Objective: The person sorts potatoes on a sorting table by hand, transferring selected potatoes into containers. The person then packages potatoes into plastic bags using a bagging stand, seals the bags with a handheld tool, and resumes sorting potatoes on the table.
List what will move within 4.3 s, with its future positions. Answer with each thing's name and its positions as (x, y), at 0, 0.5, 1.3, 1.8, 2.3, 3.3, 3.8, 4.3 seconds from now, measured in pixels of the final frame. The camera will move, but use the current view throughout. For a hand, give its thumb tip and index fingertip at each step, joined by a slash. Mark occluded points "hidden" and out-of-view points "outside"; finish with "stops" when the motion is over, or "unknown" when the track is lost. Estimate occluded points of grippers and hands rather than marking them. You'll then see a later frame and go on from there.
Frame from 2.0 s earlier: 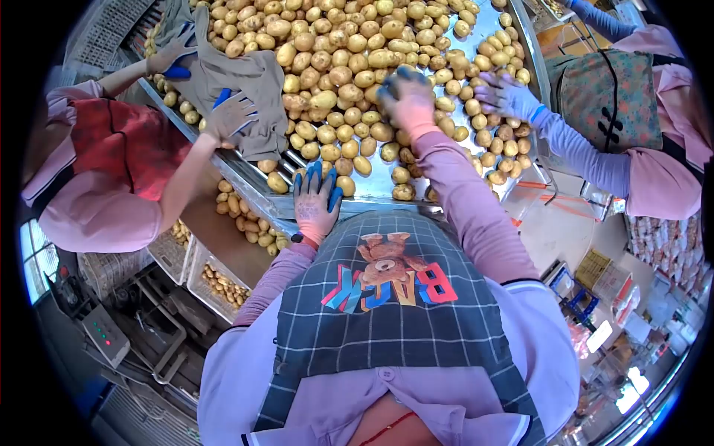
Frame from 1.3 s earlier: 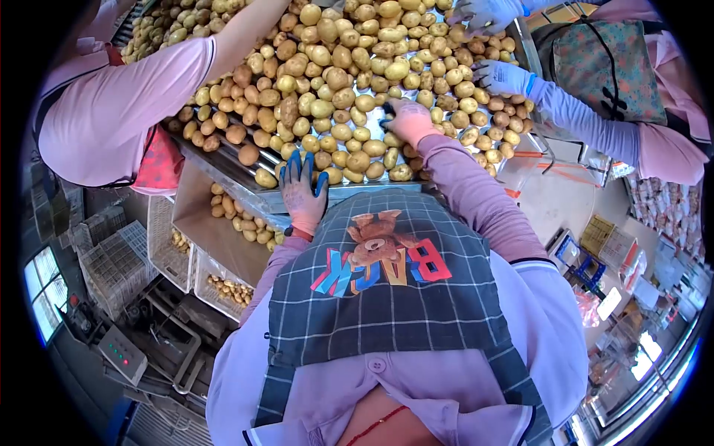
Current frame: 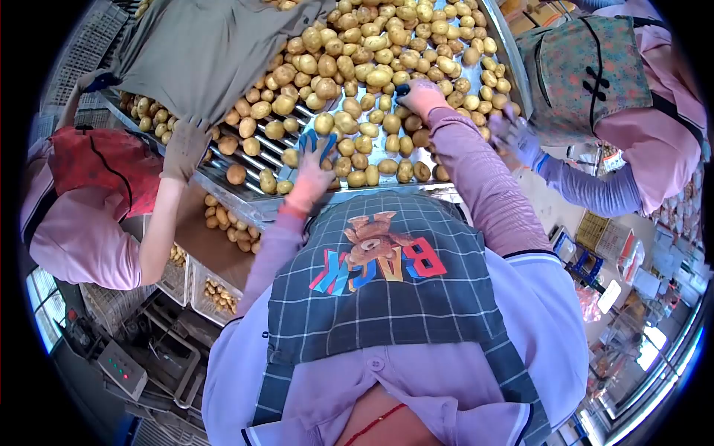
handful of small potatoes: hidden (288, 197) (305, 164) (318, 143) (329, 160) (296, 323) hidden hidden
left hand: (327, 168)/(324, 134) (286, 184)/(292, 157) (310, 144)/(312, 139) (329, 140)/(325, 121) (356, 166)/(356, 140) (284, 327)/(286, 318) (242, 189)/(224, 179) (305, 92)/(296, 89)
right hand: (402, 97)/(407, 90) (383, 95)/(384, 79) (364, 147)/(355, 135) (390, 95)/(383, 87) (397, 100)/(396, 94) (319, 126)/(313, 110) (402, 125)/(385, 111) (414, 157)/(407, 138)

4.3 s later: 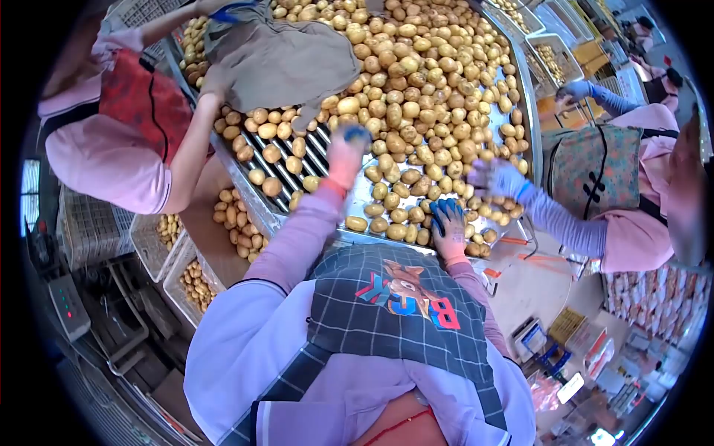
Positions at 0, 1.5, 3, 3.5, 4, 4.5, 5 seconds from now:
handful of small potatoes: hidden hidden hidden (389, 148) (335, 219) (274, 336) hidden
left hand: (367, 137)/(358, 131) (230, 226)/(231, 214) (224, 218)/(223, 210) (378, 153)/(379, 139) (324, 196)/(341, 193) (270, 331)/(268, 330) (237, 227)/(234, 226)
right hand: (433, 222)/(433, 204) (286, 209)/(277, 214) (388, 169)/(387, 157) (400, 168)/(391, 161) (343, 228)/(331, 205) (346, 184)/(342, 175) (358, 235)/(342, 222)

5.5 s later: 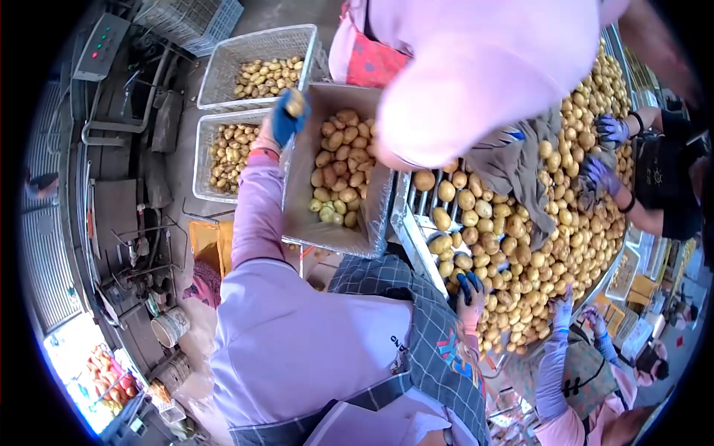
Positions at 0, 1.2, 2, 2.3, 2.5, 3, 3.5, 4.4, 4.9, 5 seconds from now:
large oblong brownish potato: hidden hidden (493, 299) (470, 278) (484, 278) hidden hidden hidden hidden hidden
pair of small potatoes: hidden hidden hidden hidden hidden hidden hidden hidden (484, 296) (468, 290)
left hand: (292, 97)/(304, 98) (465, 307)/(479, 290) (486, 279)/(491, 279) (466, 286)/(476, 275) (476, 281)/(489, 265) (316, 112)/(320, 104) (515, 241)/(521, 218) (446, 265)/(456, 251) (480, 278)/(485, 280) (486, 283)/(489, 291)
right hand: (462, 291)/(464, 278) (475, 335)/(482, 328) (494, 318)/(501, 295) (495, 329)/(502, 321) (502, 315)/(511, 307) (472, 286)/(482, 273) (512, 305)/(522, 301) (491, 300)/(498, 286) (488, 309)/(497, 297) (492, 303)/(501, 292)

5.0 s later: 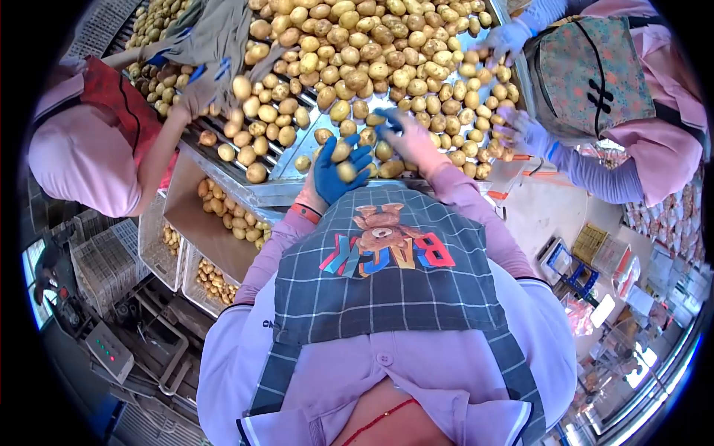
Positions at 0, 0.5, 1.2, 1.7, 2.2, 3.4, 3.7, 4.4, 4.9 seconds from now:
pair of small potatoes: (344, 162) (342, 177) (308, 305) hidden hidden hidden hidden hidden hidden
small yellow potato: hidden hidden hidden hidden (299, 108) (276, 311) hidden hidden hidden
left hand: (331, 144)/(356, 138) (338, 165)/(353, 154) (286, 309)/(290, 314) (298, 104)/(284, 95) (311, 106)/(298, 97) (264, 309)/(266, 299) (302, 304)/(302, 311) (246, 128)/(227, 121) (353, 171)/(341, 158)
right hand: (384, 137)/(382, 119) (371, 135)/(376, 122) (275, 158)/(267, 141) (393, 122)/(392, 104) (415, 118)/(421, 107) (318, 99)/(322, 82) (243, 156)/(252, 132) (385, 134)/(383, 111) (433, 128)/(432, 109)

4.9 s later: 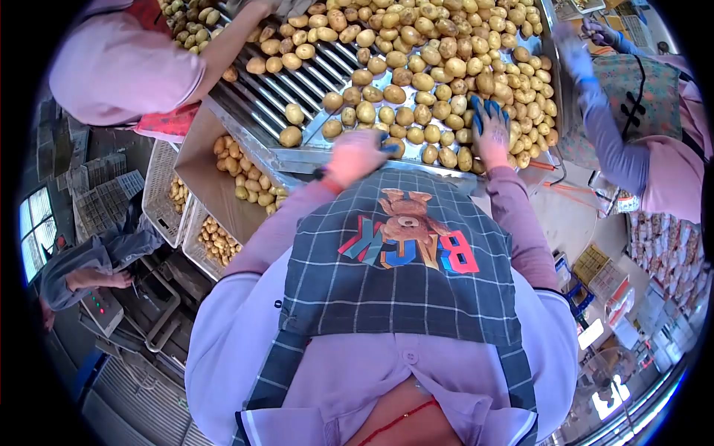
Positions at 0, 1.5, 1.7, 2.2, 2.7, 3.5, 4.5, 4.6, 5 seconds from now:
oblong yellow potato: hidden hidden hidden hidden hidden hidden (304, 105) (239, 144) hidden
left hand: (389, 149)/(378, 133) (375, 103)/(369, 70) (373, 118)/(365, 91) (331, 132)/(313, 103) (326, 129)/(309, 108) (224, 145)/(214, 142) (307, 116)/(295, 98) (252, 146)/(237, 133) (224, 174)/(215, 168)
right hand: (474, 121)/(476, 101) (426, 7)/outside (381, 55)/(389, 36) (471, 105)/(477, 88) (395, 42)/(393, 26) (398, 79)/(400, 63) (408, 118)/(404, 103) (410, 115)/(406, 100) (330, 76)/(330, 62)

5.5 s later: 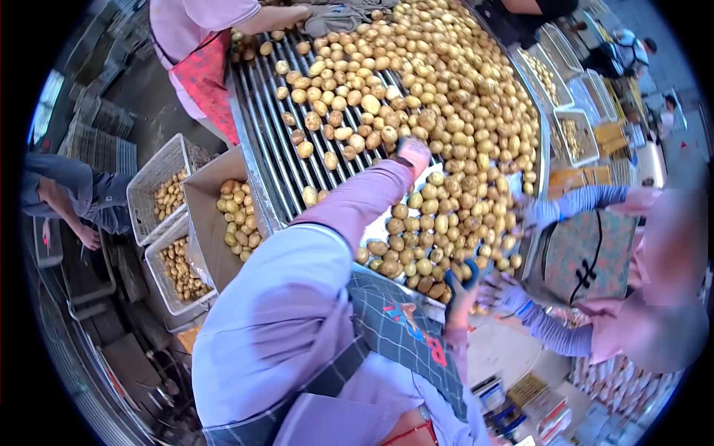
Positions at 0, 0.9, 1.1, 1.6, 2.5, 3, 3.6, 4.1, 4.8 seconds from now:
left hand: (421, 158)/(421, 155) (210, 303)/(219, 296) (236, 344)/(237, 341) (237, 317)/(222, 326) (393, 246)/(389, 212) (343, 251)/(336, 226) (365, 269)/(367, 246) (362, 245)/(363, 226) (388, 256)/(402, 230)
right hand: (447, 275)/(465, 261) (322, 139)/(327, 126) (319, 154)/(320, 144) (301, 199)/(297, 179) (484, 274)/(493, 258) (473, 248)/(473, 229) (471, 251)/(469, 236) (402, 294)/(400, 280) (463, 300)/(468, 294)

